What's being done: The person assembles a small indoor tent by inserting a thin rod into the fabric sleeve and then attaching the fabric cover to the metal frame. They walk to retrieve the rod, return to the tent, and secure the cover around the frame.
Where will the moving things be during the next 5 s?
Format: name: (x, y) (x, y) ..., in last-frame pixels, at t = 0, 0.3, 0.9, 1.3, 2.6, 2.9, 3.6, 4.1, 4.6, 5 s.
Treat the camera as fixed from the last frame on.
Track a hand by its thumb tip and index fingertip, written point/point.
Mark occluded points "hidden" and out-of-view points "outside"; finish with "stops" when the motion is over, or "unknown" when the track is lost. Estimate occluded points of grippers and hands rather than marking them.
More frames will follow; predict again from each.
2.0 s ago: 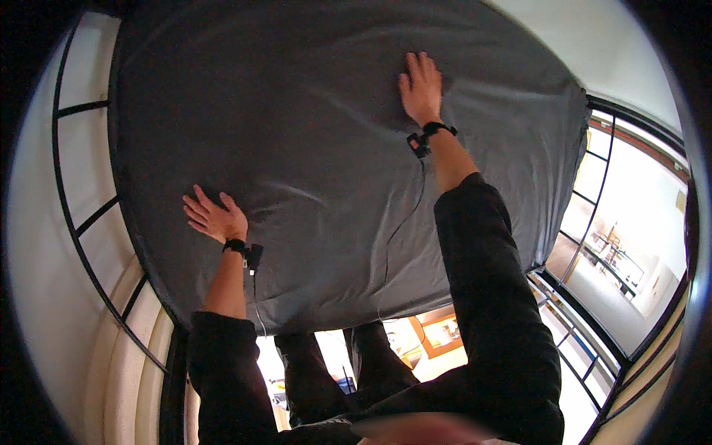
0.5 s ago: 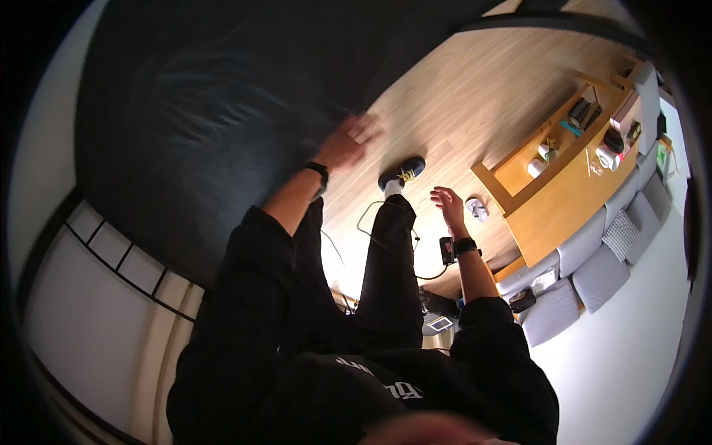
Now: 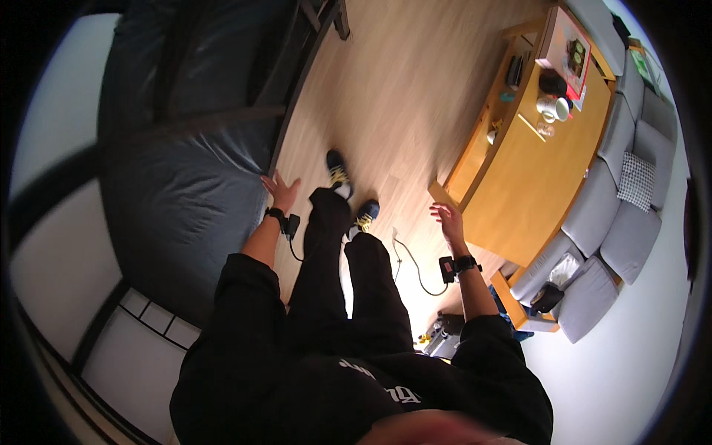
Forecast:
dark gray fabric sheet: (184, 172) (184, 172) (184, 172) (184, 172) (184, 172) (215, 80) (232, 63) (215, 53) (209, 47) (221, 41)
left hand: (300, 178)/(273, 170) (292, 155)/(295, 162) outside/(392, 0) outside outside outside (264, 2)/(272, 3) outside/(228, 3) outside outside/(202, 5)
right hand: (438, 205)/(432, 203) (468, 150)/(459, 147) outside outside outside (132, 13)/(133, 15) (161, 2)/(159, 1) outside outside (127, 18)/(134, 14)

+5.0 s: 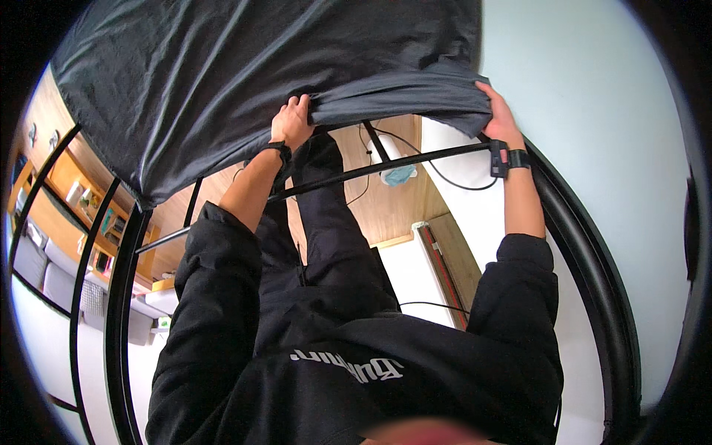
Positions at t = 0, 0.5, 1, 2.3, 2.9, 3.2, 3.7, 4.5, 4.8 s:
dark gray fabric sheet: (256, 56) (270, 64) (270, 40) (239, 29) (242, 26) (241, 13) outside outside outside
left hand: (312, 123)/(307, 99) (270, 134)/(264, 108) (175, 157)/(172, 148) (155, 177)/(152, 174) (148, 168)/(152, 168) (96, 152)/(107, 152) (66, 125)/(73, 134) (80, 86)/(73, 80) (184, 44)/(185, 8)
right hand: (478, 81)/(467, 84) (490, 90)/(479, 94) (509, 98)/(503, 88) (548, 47)/(539, 48) (504, 32)/(498, 44) (516, 30)/(517, 45) outside/(513, 2) outside outside

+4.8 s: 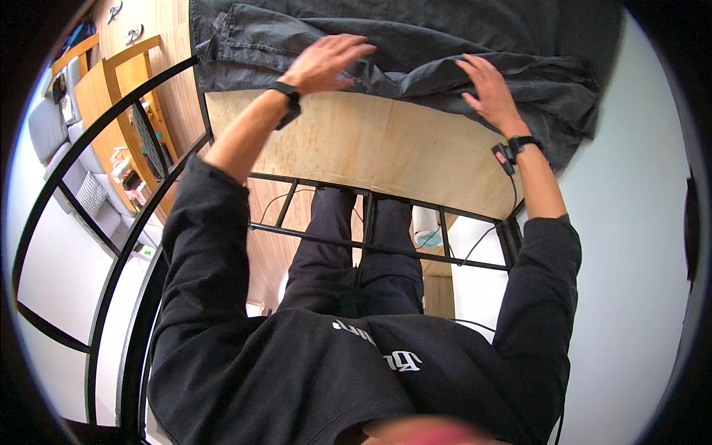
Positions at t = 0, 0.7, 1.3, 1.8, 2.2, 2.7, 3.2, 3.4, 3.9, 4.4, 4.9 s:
dark gray fabric sheet: (417, 47) (410, 27) (409, 26) (384, 9) outside outside outside outside outside outside outside
left hand: (349, 75)/(371, 46) (323, 18)/(312, 4) (258, 12)/outside (229, 32)/(206, 29) (242, 14)/(236, 17) (244, 27)/(230, 31) (225, 29)/(227, 35) (217, 43)/(218, 47) (223, 45)/(218, 51) (231, 53)/(241, 49) (261, 95)/(263, 91)
right hand: (467, 91)/(460, 61) (488, 37)/(498, 25) (475, 60)/(472, 50) (477, 66)/(486, 69) outside (266, 20)/(259, 21) (258, 26)/(261, 22) outside outside (267, 43)/(248, 42) (286, 116)/(278, 96)

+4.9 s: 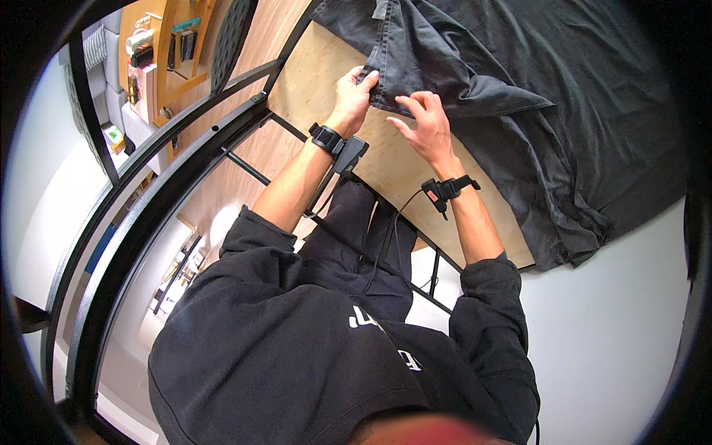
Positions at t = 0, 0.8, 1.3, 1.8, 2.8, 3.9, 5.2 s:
dark gray fabric sheet: (540, 95) (525, 89) (514, 95) (522, 105) (518, 133) (551, 143) (435, 207)
left hand: (376, 73)/(379, 70) (366, 104)/(364, 104) (346, 123)/(350, 112) (336, 127)/(341, 113) (210, 137)/(220, 125) (188, 142)/(193, 128) (175, 190)/(180, 187)
right hand: (394, 119)/(403, 96) (375, 100)/(377, 94) (357, 127)/(357, 120) (349, 139)/(344, 131) (548, 194)/(542, 199) (608, 231)/(609, 233) (439, 361)/(441, 355)

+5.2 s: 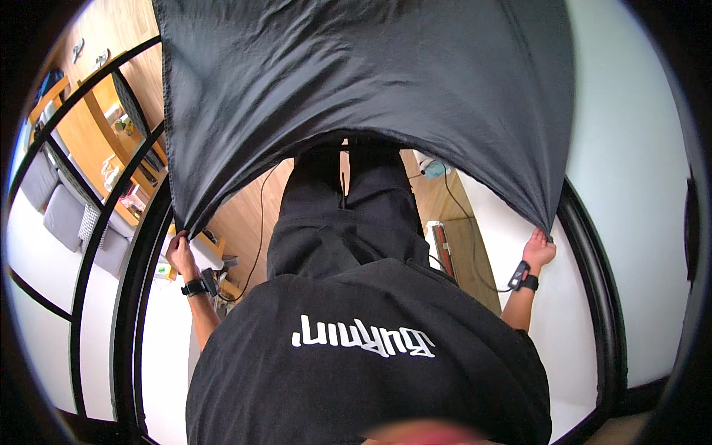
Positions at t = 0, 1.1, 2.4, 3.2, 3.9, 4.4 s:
dark gray fabric sheet: (362, 67) (370, 110) (354, 51) outside outside outside
left hand: (181, 235)/(184, 232) (186, 218)/(188, 212) (119, 112)/(131, 107) (108, 84)/(111, 78) (161, 80)/(167, 79) (174, 54)/(159, 53)
right hand: (550, 237)/(547, 229) (547, 212)/(544, 201) (594, 111)/(588, 108) (623, 97)/(615, 90) (563, 84)/(560, 84) (564, 57)/(574, 61)

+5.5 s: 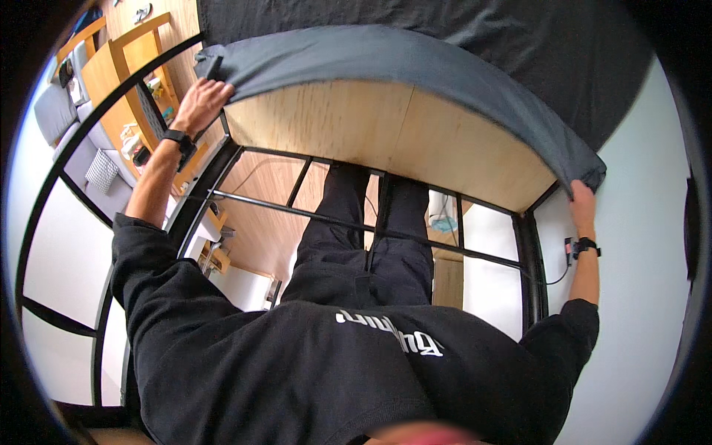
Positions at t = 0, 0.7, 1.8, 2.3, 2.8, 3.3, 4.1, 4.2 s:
dark gray fabric sheet: (428, 44) (402, 100) (416, 80) (416, 78) (430, 25) (431, 22) (442, 27) (436, 26)
left hand: (224, 92)/(229, 87) (251, 126)/(242, 125) (232, 117)/(245, 120) (203, 107)/(205, 112) outside (223, 18)/(218, 25) (337, 19)/(343, 29) (326, 17)/(330, 29)
right hand: (573, 193)/(573, 183) (521, 195)/(521, 199) (538, 191)/(528, 189) (578, 204)/(577, 204) (641, 101)/(635, 92) (595, 119)/(590, 117) (539, 96)/(533, 95) (542, 98)/(537, 94)

